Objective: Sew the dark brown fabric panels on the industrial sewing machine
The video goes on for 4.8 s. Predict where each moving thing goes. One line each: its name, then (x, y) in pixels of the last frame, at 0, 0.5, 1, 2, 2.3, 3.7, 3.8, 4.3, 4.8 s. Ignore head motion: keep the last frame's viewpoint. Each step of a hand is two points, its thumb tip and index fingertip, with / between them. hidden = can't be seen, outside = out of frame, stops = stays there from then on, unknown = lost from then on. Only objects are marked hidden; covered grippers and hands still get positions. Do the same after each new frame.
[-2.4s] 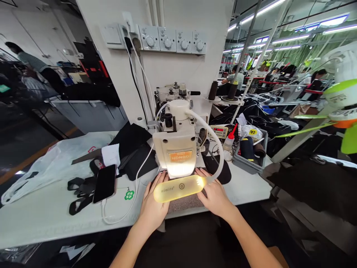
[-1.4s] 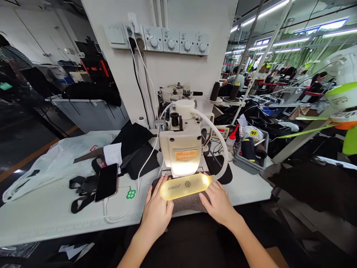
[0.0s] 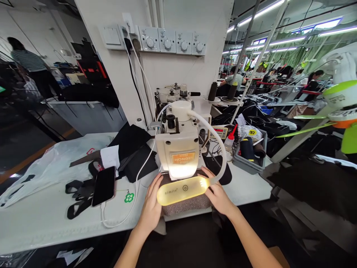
dark brown fabric panel: (186, 206) (182, 204) (184, 203) (188, 203) (187, 202) (178, 195) (176, 199) (175, 197) (166, 199)
left hand: (162, 191)/(162, 176) (160, 190)/(157, 177) (164, 189)/(162, 174) (172, 189)/(163, 173) (171, 189)/(165, 174) (187, 203)/(189, 212) (186, 203)/(189, 211) (187, 202)/(187, 198) (185, 197)/(183, 192)

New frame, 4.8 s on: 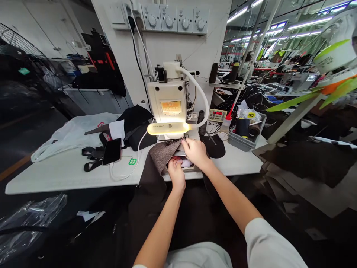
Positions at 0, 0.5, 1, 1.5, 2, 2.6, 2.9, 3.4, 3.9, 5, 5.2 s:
dark brown fabric panel: (161, 156) (160, 157) (161, 157) (168, 157) (172, 156) (178, 165) (182, 167) (178, 175) (163, 183) (159, 190) (159, 191)
metal bobbin case: hidden (177, 162) (177, 165) (166, 176) (143, 173) hidden hidden hidden hidden (137, 204) (136, 204)
left hand: (179, 160)/(177, 157) (180, 156)/(179, 156) (179, 166)/(179, 168) (169, 176)/(165, 174) (151, 162)/(154, 162) (163, 162)/(164, 154) (155, 168)/(160, 163) (158, 182)/(163, 177) (156, 193)/(160, 191) (146, 198)/(147, 195) (145, 197)/(146, 194)
right hand: (183, 141)/(185, 148) (183, 142)/(185, 148) (183, 142)/(185, 149) (191, 164)/(183, 154) (195, 163)/(188, 150) (196, 163)/(187, 148) (200, 163)/(190, 153) (202, 183)/(192, 173) (184, 185)/(179, 174) (166, 191)/(166, 180) (168, 191)/(166, 179)

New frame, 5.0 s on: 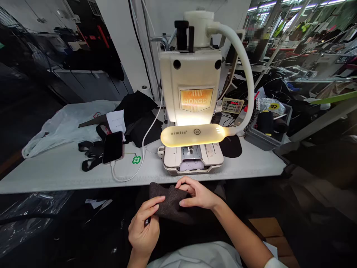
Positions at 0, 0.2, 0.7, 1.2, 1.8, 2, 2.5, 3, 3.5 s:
dark brown fabric panel: (172, 203) (171, 204) (175, 205) (176, 207) stops
right hand: (182, 207)/(179, 189) (183, 206)/(180, 189) (188, 207)/(185, 190) (188, 211)/(187, 192) (189, 209)/(189, 197) (189, 210)/(190, 198) (189, 210)/(193, 200) (190, 211)/(192, 199) (191, 218)/(186, 200)

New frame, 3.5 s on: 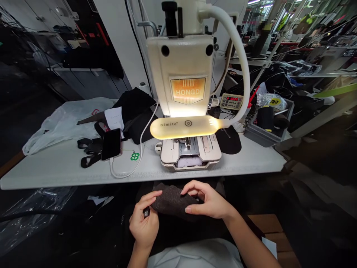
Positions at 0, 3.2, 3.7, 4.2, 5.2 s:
dark brown fabric panel: (173, 203) (260, 79) stops
metal bobbin case: (146, 212) hidden hidden hidden outside
right hand: (187, 213)/(183, 195) (247, 71)/(246, 64) unknown

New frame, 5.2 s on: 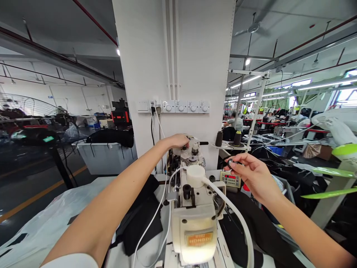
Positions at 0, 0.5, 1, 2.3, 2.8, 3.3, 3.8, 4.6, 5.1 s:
metal bobbin case: (230, 162) (240, 172) (252, 183) (246, 189) (248, 190) (250, 190) (250, 182) (212, 144) (214, 153)
left hand: (189, 142)/(188, 149) (182, 138)/(180, 138) (186, 141)/(182, 140) (185, 150)/(188, 152) (183, 150)/(186, 152) (183, 151)/(183, 152) (186, 148)/(183, 152) (179, 156)/(174, 162) (191, 167)/(187, 176)
right hand: (231, 163)/(234, 161) (243, 174)/(244, 172) (254, 184)/(256, 182) (248, 190)/(250, 188) (250, 190)/(252, 189) (253, 192)/(255, 191) (252, 184)/(251, 178) (216, 142)/(210, 140) (217, 149)/(213, 149)

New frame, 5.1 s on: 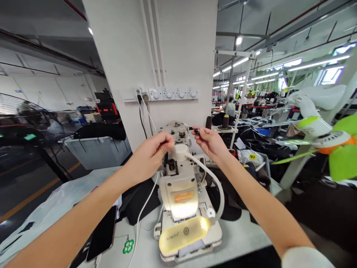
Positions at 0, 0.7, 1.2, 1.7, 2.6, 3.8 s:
metal bobbin case: (196, 132) (220, 211) hidden hidden hidden hidden
small metal bobbin: hidden outside outside outside (165, 134) (157, 121)
left hand: (173, 143)/(170, 150) (176, 146)/(177, 143) unknown
right hand: (198, 128)/(195, 128) (217, 219)/(211, 212) outside outside (168, 130)/(158, 126) (161, 130)/(162, 115)

